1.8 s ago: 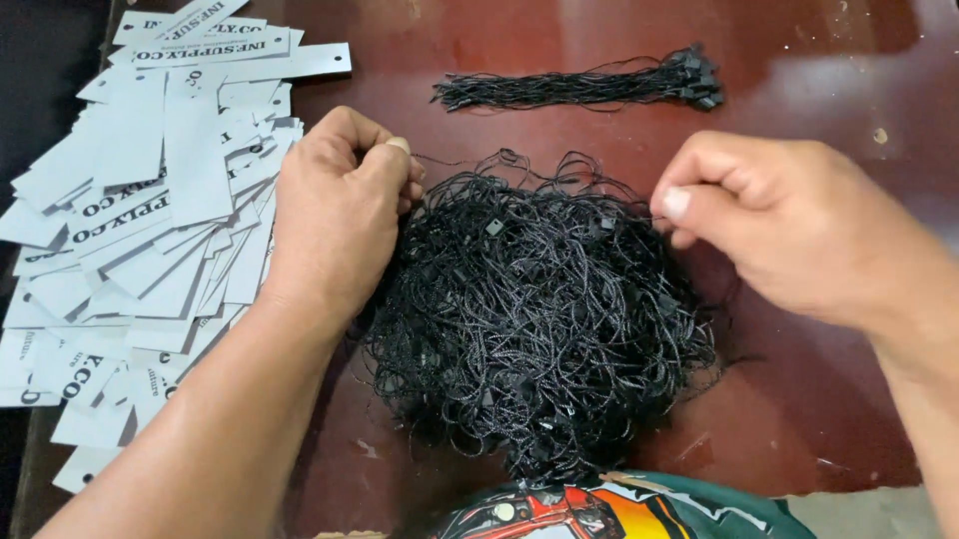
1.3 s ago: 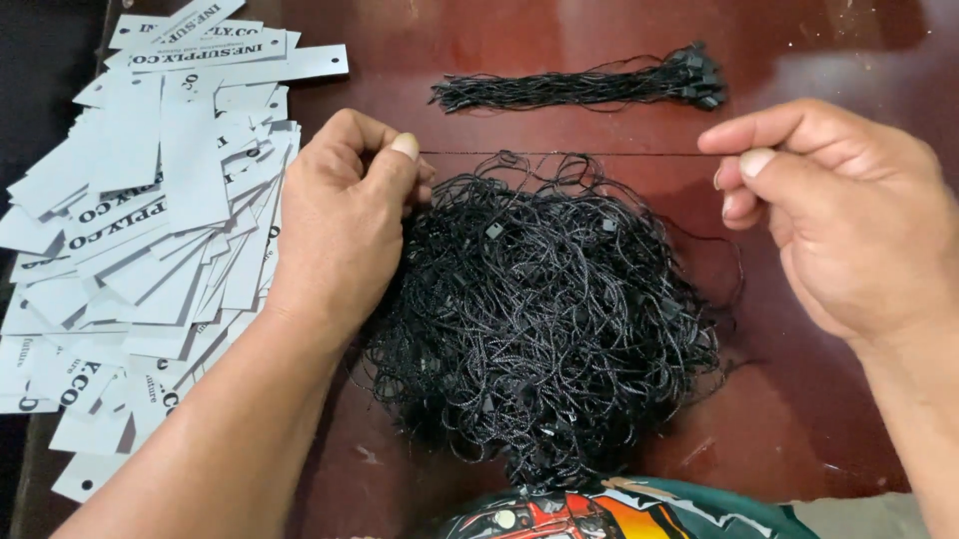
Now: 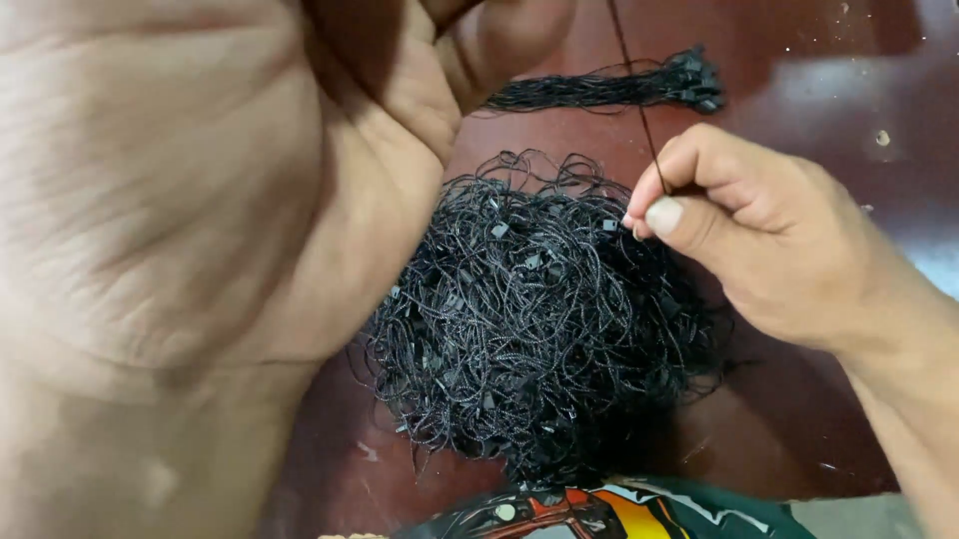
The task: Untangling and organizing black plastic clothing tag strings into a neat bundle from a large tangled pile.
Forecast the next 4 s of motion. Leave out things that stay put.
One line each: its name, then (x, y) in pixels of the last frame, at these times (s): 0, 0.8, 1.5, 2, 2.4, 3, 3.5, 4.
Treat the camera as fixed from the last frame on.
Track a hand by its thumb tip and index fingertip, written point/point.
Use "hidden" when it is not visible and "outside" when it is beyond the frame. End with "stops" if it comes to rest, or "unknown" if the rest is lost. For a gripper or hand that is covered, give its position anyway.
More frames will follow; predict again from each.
black tag string: (632, 82) (600, 155) (598, 83) (596, 83) (594, 82) hidden hidden hidden
left hand: (435, 6)/(446, 5) (462, 143)/(451, 159) (473, 88)/(454, 119) (464, 76)/(456, 108) (462, 77)/(454, 106) (527, 115)/(466, 38) (515, 94)/(477, 80) (551, 108)/(519, 83)
right hand: (657, 204)/(643, 208) (746, 144)/(761, 130) (740, 74)/(740, 71) (725, 71)/(721, 84) (720, 71)/(711, 79) (686, 117)/(678, 48) (694, 110)/(681, 70) (689, 118)/(694, 82)

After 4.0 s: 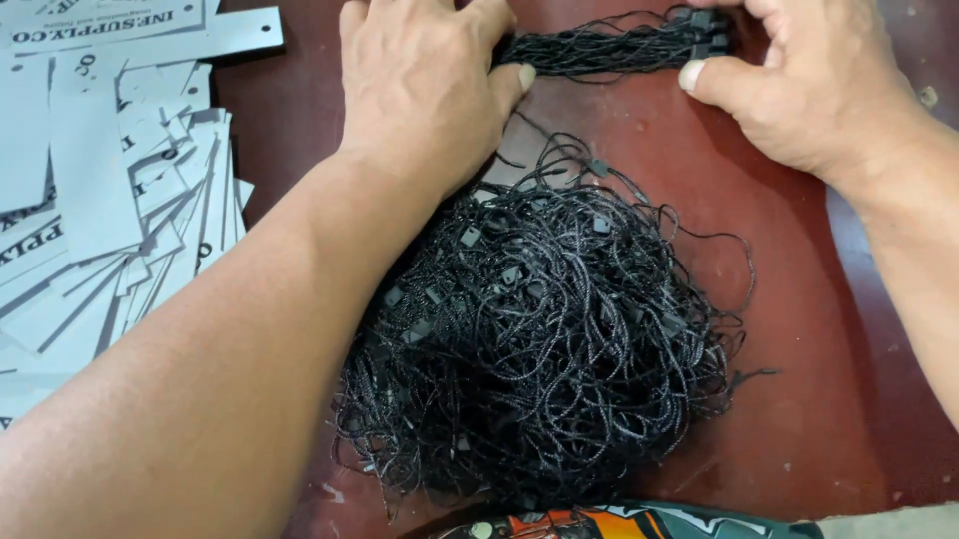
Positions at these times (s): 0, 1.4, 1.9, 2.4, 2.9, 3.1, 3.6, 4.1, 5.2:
left hand: (529, 75)/(489, 45) (447, 37)/outside (474, 222)/(450, 174) (470, 225)/(450, 203) (471, 222)/(451, 206) (469, 221)/(451, 206) (471, 221)/(450, 206) (470, 221)/(450, 206) (528, 237)/(461, 148)
right hand: (693, 78)/(700, 33) (778, 17)/outside (708, 227)/(692, 204) (664, 289)/(646, 243) (645, 275)/(645, 259) (672, 241)/(658, 238) (685, 329)/(679, 247) (751, 230)/(716, 190) (719, 243)/(719, 225)

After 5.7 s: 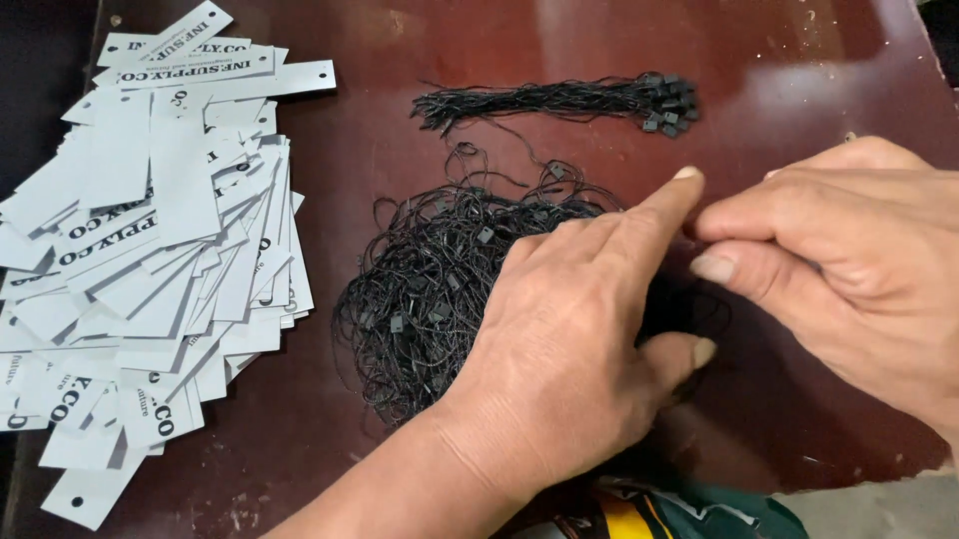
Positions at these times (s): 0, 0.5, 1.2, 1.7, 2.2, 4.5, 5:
black tag string: (701, 273) (733, 268) (738, 266) (720, 227) hidden hidden (652, 133)
left hand: (697, 350)/(684, 185) (666, 325)/(647, 223) (771, 285)/(731, 328) (728, 239)/(726, 314) (765, 236)/(712, 149) (687, 272)/(585, 71) (470, 197)/(490, 228)
right hand: (697, 250)/(698, 224) (782, 251)/(756, 219) (774, 248)/(792, 192) (736, 263)/(714, 186) (674, 300)/(689, 324) unknown

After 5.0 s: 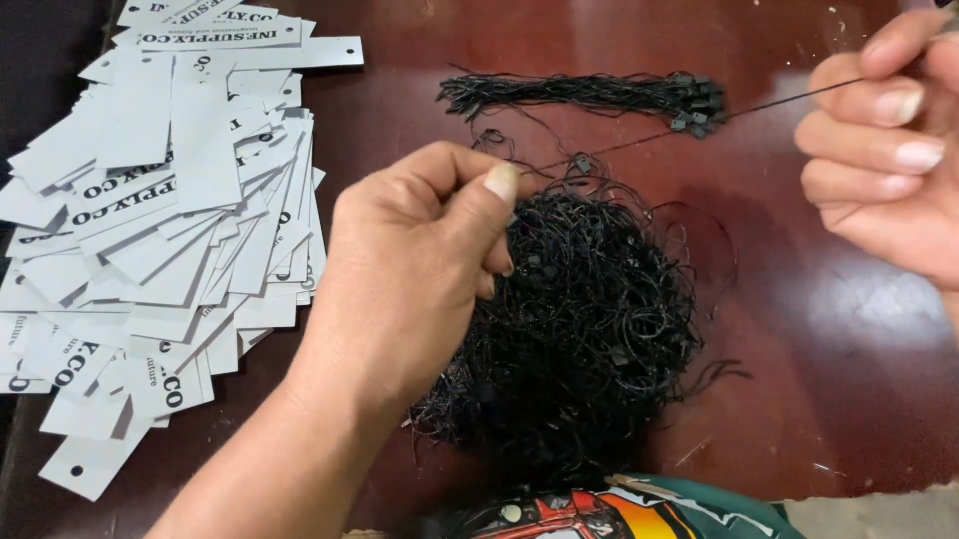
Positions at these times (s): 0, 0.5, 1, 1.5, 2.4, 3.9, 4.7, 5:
black tag string: (704, 121) (611, 157) (570, 160) (596, 92) (599, 87) hidden hidden hidden
left hand: (512, 175)/(530, 208) (468, 185)/(478, 202) (438, 154)/(445, 188) (464, 86)/(472, 77) (473, 75)/(475, 87) (433, 73)/(452, 53) (411, 85)/(385, 79) (418, 90)/(385, 79)
right hand: (916, 48)/(902, 67) (759, 124)/(721, 116) (690, 174)/(697, 159) (729, 91)/(740, 85) (718, 85)/(718, 77) (750, 83)/(739, 68) (903, 31)/(793, 60) (896, 36)/(790, 63)

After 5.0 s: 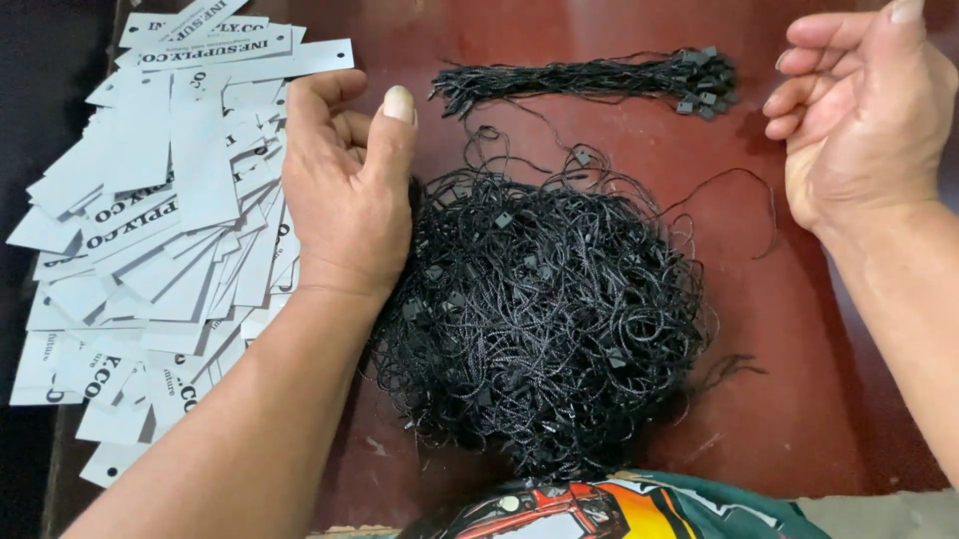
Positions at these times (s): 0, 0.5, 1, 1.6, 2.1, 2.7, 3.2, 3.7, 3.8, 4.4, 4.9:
black tag string: hidden hidden hidden hidden hidden hidden hidden hidden hidden (714, 294) (742, 321)
left hand: (396, 101)/(367, 88) (400, 105)/(369, 89) (403, 102)/(371, 87) (487, 210)/(451, 142) (555, 295)/(547, 252) (587, 330)/(573, 336) (549, 309)/(551, 312) (557, 295)/(545, 250) (559, 291)/(542, 286) (541, 282)/(541, 265) (581, 288)/(579, 267)
right hand: (918, 3)/(803, 36) (903, 2)/(795, 38) outside/(793, 37) (806, 104)/(781, 86) (647, 298)/(638, 285) (652, 330)/(637, 316) (738, 302)/(732, 300) (676, 333)/(667, 276) (677, 321)/(666, 288) (721, 284)/(692, 268) (751, 297)/(702, 273)

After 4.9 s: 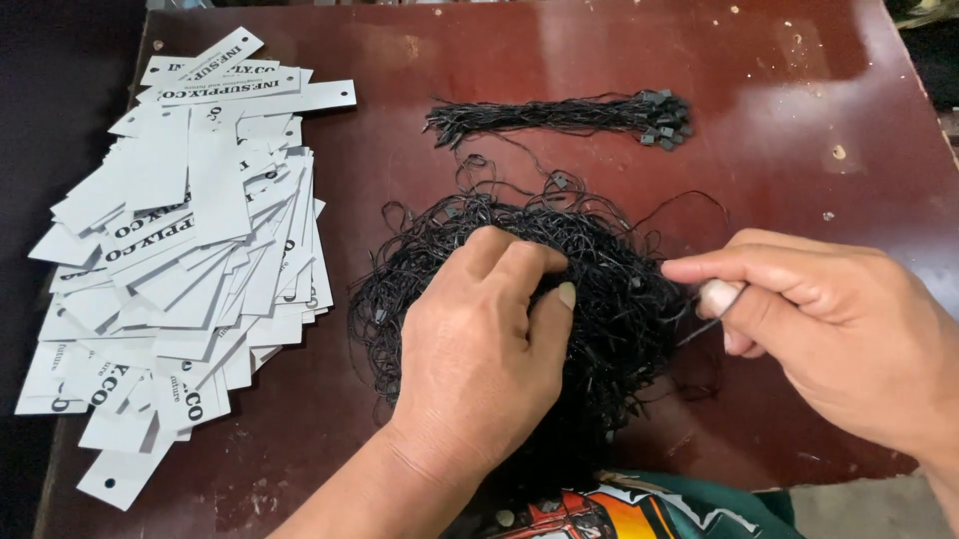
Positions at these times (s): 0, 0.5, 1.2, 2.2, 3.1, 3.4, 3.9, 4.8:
black tag string: (704, 319) (707, 289) hidden (800, 190) (562, 119) (557, 109) stops
left hand: (561, 288)/(559, 271) (545, 286)/(541, 270) (695, 357)/(719, 234) (656, 281)/(659, 296) (438, 120)/(433, 139) (429, 106)/(427, 125) (430, 104)/(420, 126) (422, 113)/(427, 126)
right hand: (710, 298)/(668, 278) (722, 280)/(711, 260) (686, 321)/(728, 297) (870, 120)/(872, 157) (690, 115)/(695, 106) (684, 98)/(694, 86) (678, 97)/(678, 90) (673, 106)/(668, 100)

